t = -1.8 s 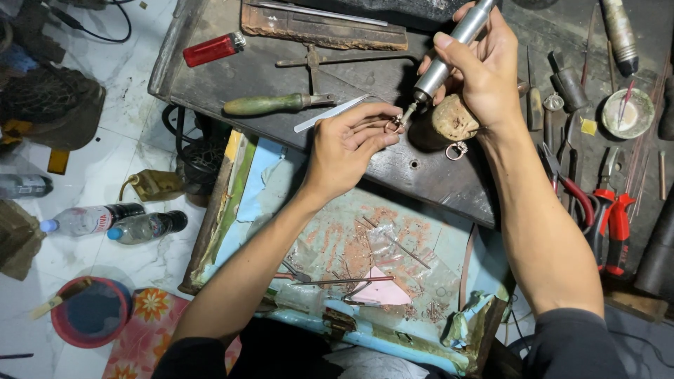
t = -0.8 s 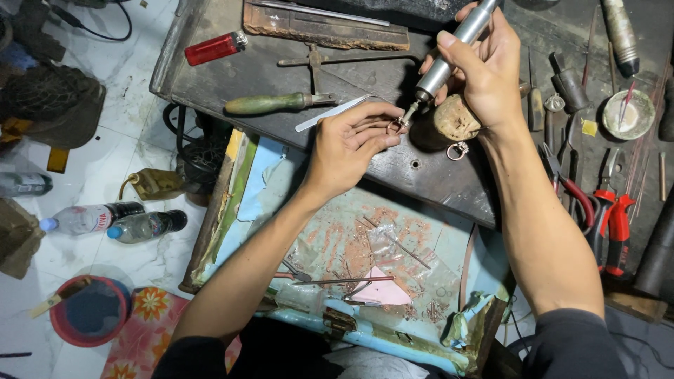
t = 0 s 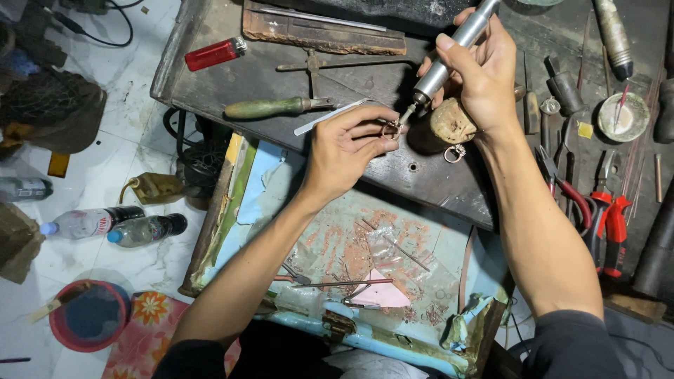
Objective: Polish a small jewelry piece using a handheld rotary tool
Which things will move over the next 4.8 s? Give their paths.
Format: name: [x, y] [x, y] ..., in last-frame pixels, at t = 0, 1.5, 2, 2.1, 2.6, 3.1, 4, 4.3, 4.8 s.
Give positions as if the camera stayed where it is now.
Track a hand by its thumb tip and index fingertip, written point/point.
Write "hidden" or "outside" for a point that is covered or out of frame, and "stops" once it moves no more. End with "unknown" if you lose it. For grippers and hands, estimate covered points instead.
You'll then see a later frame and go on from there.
left hand: [398, 143]/[396, 117] [396, 145]/[389, 131] [397, 145]/[390, 133] [398, 145]/[390, 133] [396, 145]/[388, 131] [395, 145]/[389, 132] [394, 144]/[389, 130] [389, 140]/[383, 123] [391, 141]/[385, 125]

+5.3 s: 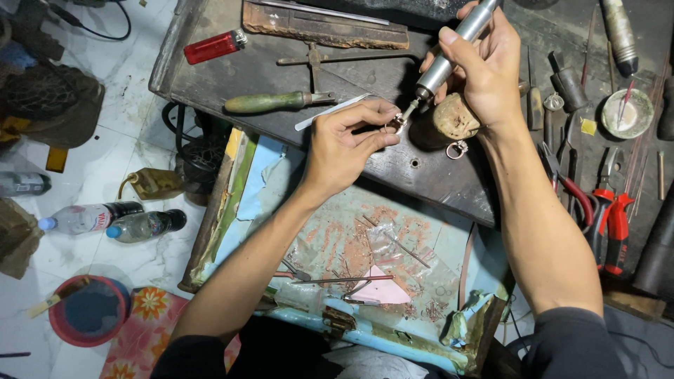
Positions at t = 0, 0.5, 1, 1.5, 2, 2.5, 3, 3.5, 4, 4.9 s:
left hand: [396, 139]/[391, 125] [397, 141]/[392, 129] [396, 139]/[393, 123] [399, 139]/[395, 116] stops

